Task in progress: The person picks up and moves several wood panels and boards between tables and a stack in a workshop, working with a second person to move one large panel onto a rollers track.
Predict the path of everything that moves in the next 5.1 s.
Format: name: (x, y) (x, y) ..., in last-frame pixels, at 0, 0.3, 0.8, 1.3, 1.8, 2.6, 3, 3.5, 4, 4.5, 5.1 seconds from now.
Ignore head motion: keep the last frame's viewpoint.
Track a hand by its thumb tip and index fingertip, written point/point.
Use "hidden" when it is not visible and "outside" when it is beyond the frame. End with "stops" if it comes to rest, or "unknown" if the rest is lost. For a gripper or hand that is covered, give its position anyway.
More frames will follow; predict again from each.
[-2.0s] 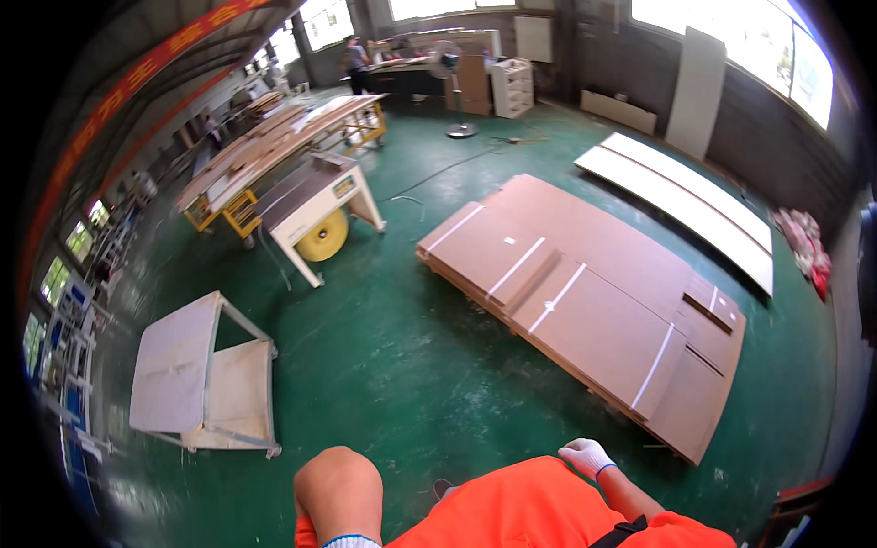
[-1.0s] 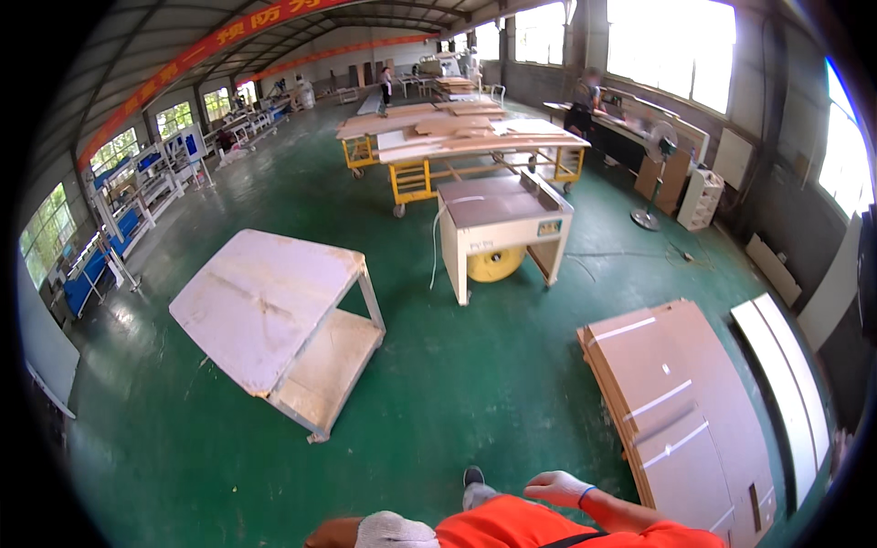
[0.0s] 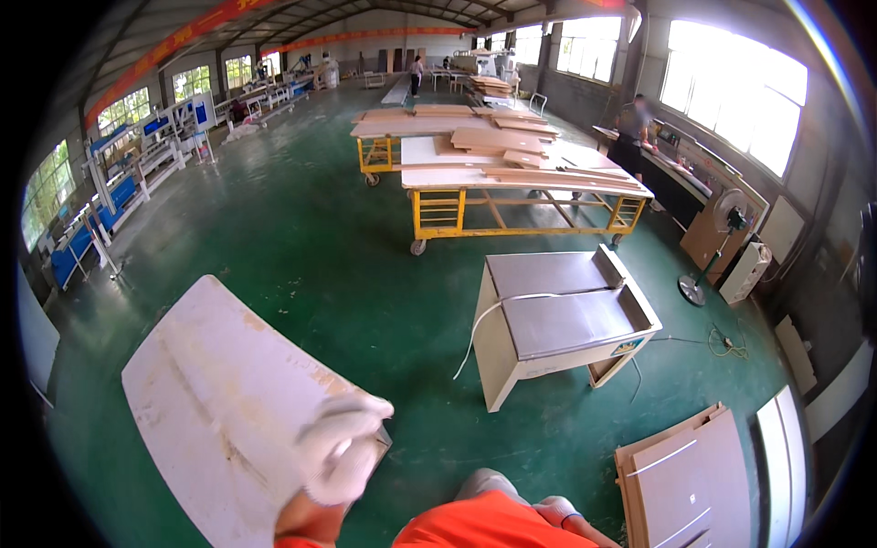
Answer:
large brown wood panel: (452, 149) (452, 149) (452, 149) (452, 149) (452, 149) (452, 149) (452, 149) (432, 152) (426, 157) (399, 157) (379, 156)
left hand: (376, 434)/(384, 438) (403, 237)/(406, 243) (354, 117)/(350, 114) (366, 117)/(367, 117) (323, 195)/(324, 196) (370, 130)/(371, 132) (409, 139)/(410, 141) (430, 142)/(429, 142) (420, 146)/(417, 146) (398, 145)/(395, 146) (381, 151)/(379, 154)
right hand: (526, 504)/(533, 507) (511, 444)/(516, 449) (427, 280)/(433, 283) (420, 291)/(431, 301) (395, 191)/(398, 199) (404, 164)/(405, 169) (421, 165)/(425, 170) (432, 162)/(435, 168) (434, 169)/(435, 174) (403, 168)/(404, 173) (386, 171)/(394, 172)

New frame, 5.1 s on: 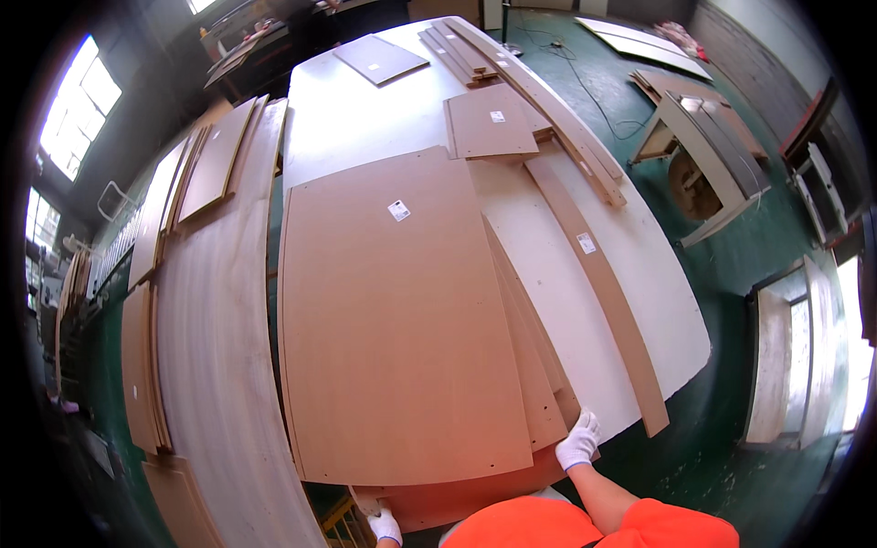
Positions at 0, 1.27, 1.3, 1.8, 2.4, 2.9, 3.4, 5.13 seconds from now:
large brown wood panel: (459, 496) outside outside outside outside outside outside (641, 300)
long narrow wood strip: (607, 288) (607, 288) (607, 288) (607, 288) (607, 288) (607, 288) (607, 288) (665, 325)
left hand: (380, 502)/(376, 504) outside outside outside outside outside outside (734, 365)/(733, 366)
right hand: (563, 436)/(586, 408) (627, 512)/(631, 518) (628, 516)/(632, 522) (633, 534)/(635, 537) (630, 536)/(631, 540) outside (600, 534)/(604, 528) (757, 360)/(749, 362)

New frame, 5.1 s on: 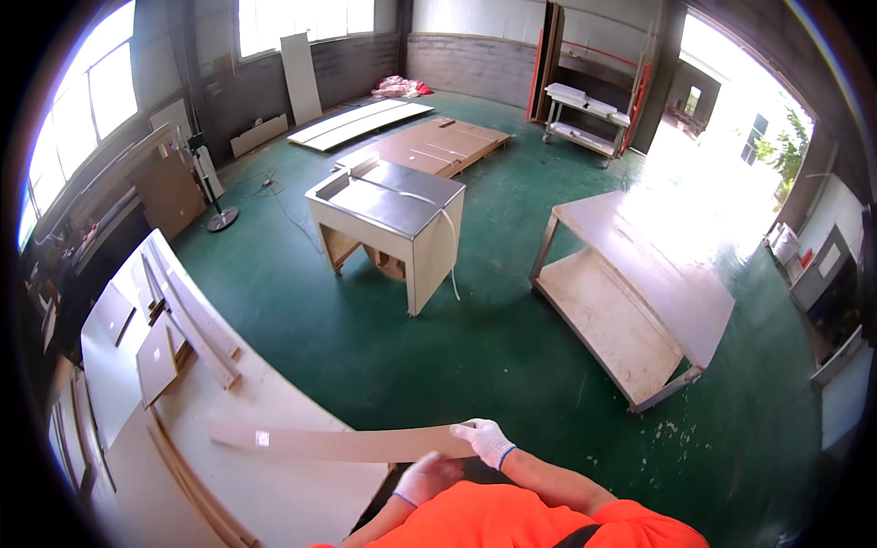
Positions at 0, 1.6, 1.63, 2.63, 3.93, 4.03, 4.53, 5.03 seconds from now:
long narrow wood strip: (349, 445) (497, 155) (500, 154) (549, 138) (489, 117) (490, 117) (500, 119) (507, 115)
left hand: (427, 451)/(433, 450) (516, 149)/(516, 153) (518, 147)/(518, 151) (505, 131)/(504, 134) (532, 135)/(533, 134) (538, 135)/(539, 135) (514, 121)/(515, 122) (516, 123)/(517, 123)
right hand: (459, 427)/(458, 430) (544, 193)/(554, 187) (544, 189)/(554, 184) (561, 151)/(569, 153) (509, 111)/(510, 111) (512, 111)/(512, 110) (521, 113)/(520, 114) (525, 102)/(522, 102)

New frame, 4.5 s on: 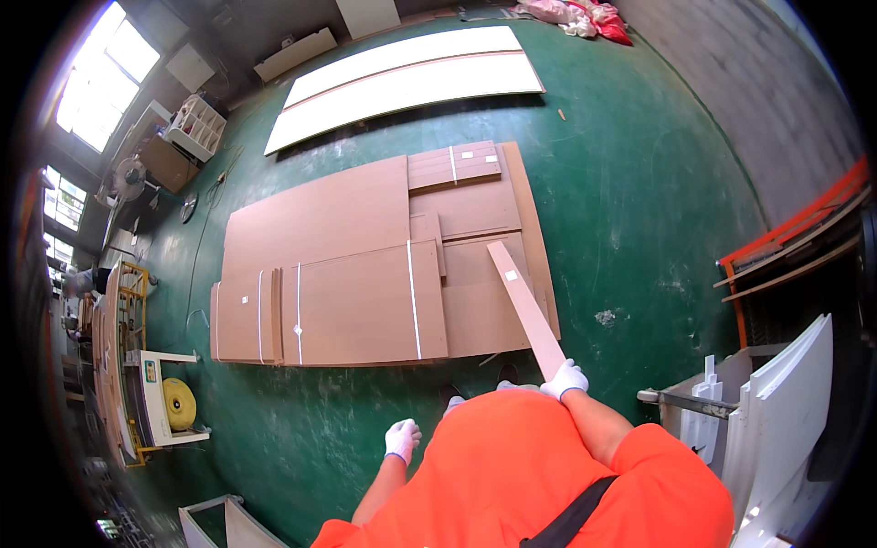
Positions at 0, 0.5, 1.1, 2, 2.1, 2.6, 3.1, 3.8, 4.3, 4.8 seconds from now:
long narrow wood strip: (525, 308) (553, 323) (514, 281) (533, 269) (530, 271) (532, 273) (535, 270) stops
left hand: (412, 421)/(415, 423) (429, 420)/(430, 424) (430, 458)/(434, 462) (485, 440)/(486, 439) (482, 452)/(484, 450) (494, 461)/(495, 461) (488, 457)/(490, 457) (490, 453)/(489, 453) stops
right hand: (547, 388)/(572, 366) (595, 384)/(609, 357) (524, 246)/(549, 240) (531, 233)/(549, 220) (528, 235)/(548, 223) (526, 242)/(543, 229) (530, 241)/(547, 229) (529, 236)/(545, 225) stops

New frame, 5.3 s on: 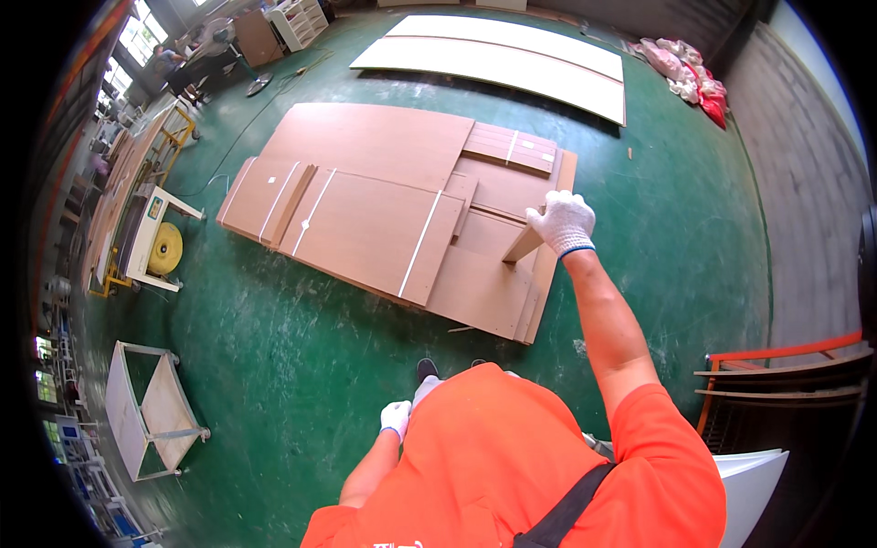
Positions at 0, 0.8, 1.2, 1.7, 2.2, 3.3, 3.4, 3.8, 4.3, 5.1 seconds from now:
long narrow wood strip: (523, 242) (512, 263) (499, 304) (435, 423) (422, 444) (438, 431) (437, 428) (441, 420) (447, 410) (232, 362)
left hand: (410, 403)/(408, 404) (405, 434)/(406, 436) (387, 489)/(393, 491) (381, 490)/(383, 494) (319, 476)/(324, 476) outside outside outside outside (167, 387)/(173, 376)
right hand: (532, 211)/(551, 210) (521, 245)/(541, 241) (498, 300)/(521, 300) (439, 413)/(455, 414) (436, 443)/(453, 444) (454, 422)/(472, 418) (453, 419)/(473, 415) (457, 410)/(475, 402) (455, 410)/(477, 398) (216, 355)/(222, 346)

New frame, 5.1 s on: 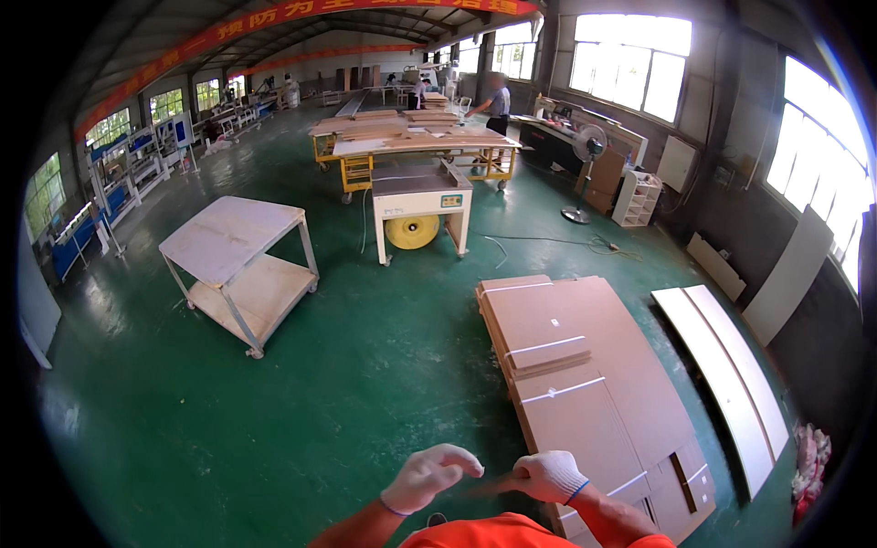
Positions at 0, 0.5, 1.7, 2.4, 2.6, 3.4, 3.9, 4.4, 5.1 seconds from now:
long narrow wood strip: (496, 486) (378, 321) (364, 179) (357, 170) (357, 169) (376, 156) stops
left hand: (461, 469)/(474, 463) (372, 307)/(381, 311) (333, 202)/(333, 205) (295, 178)/(295, 180) (299, 165)/(299, 166) (268, 182)/(268, 181) (307, 146)/(308, 148) (333, 139)/(333, 140) (340, 140)/(339, 143)
right hand: (513, 481)/(522, 478) (426, 324)/(423, 310) (368, 184)/(377, 194) (347, 167)/(351, 175) (344, 169)/(344, 175) (341, 156)/(346, 158) (337, 148)/(339, 152) (343, 146)/(346, 151) (343, 154)/(345, 159)

